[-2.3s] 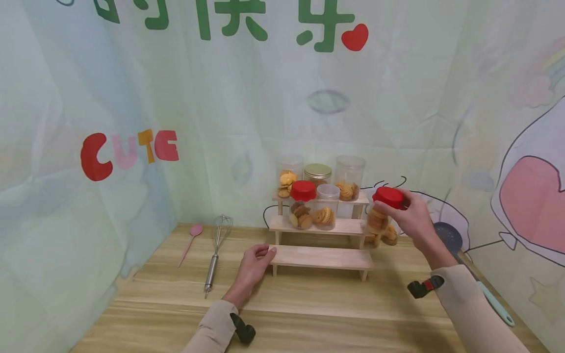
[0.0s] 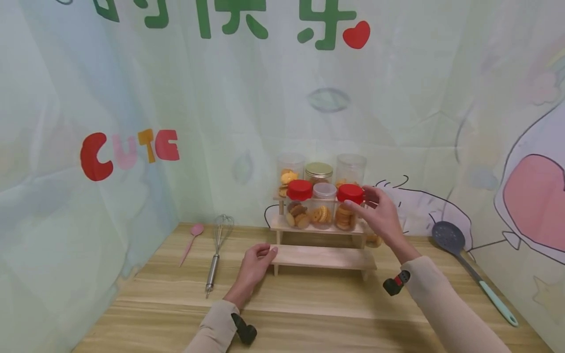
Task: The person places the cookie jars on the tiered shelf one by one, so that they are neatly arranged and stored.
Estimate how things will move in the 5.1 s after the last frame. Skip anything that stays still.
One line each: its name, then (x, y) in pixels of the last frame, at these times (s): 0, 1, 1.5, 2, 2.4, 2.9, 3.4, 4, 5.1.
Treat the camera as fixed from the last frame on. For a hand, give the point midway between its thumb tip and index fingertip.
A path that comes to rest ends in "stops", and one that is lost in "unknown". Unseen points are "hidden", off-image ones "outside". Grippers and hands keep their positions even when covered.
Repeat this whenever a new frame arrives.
small clear cookie jar: (394, 230) (394, 230) (394, 230) (394, 227) (395, 228) (399, 232) (401, 235) (372, 242) (315, 239)
right hand: (342, 193) (391, 204) (392, 213) (388, 212) (389, 212) (394, 215) (393, 220) (364, 226) (305, 224)

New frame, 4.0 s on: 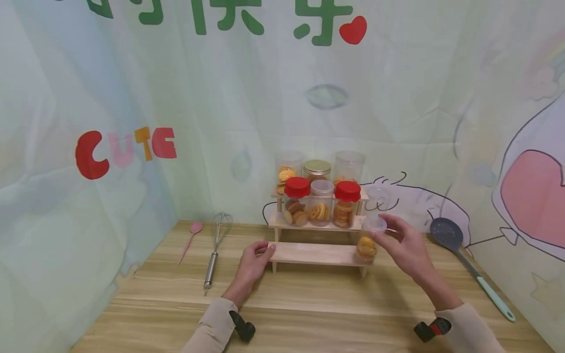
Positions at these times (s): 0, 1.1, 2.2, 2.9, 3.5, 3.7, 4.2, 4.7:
small clear cookie jar: (370, 239) (313, 236) stops
right hand: (362, 223) (302, 221) (307, 218) (367, 207) (378, 189) (376, 190) (368, 191) (369, 192)

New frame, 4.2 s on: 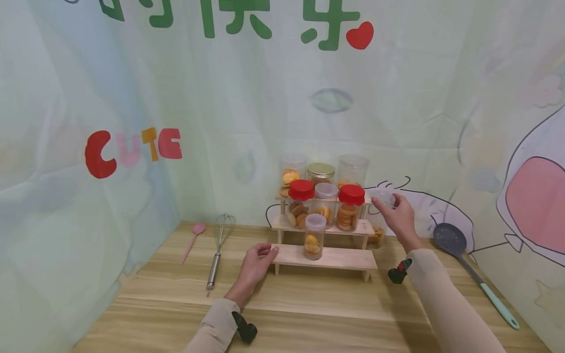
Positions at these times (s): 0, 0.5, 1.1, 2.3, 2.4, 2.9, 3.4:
tall clear cookie jar: (379, 220) (379, 219) (386, 220) (376, 233) (370, 233) (345, 231) (337, 231)
right hand: (372, 195) (372, 196) (381, 197) (369, 205) (364, 205) (340, 204) (330, 202)

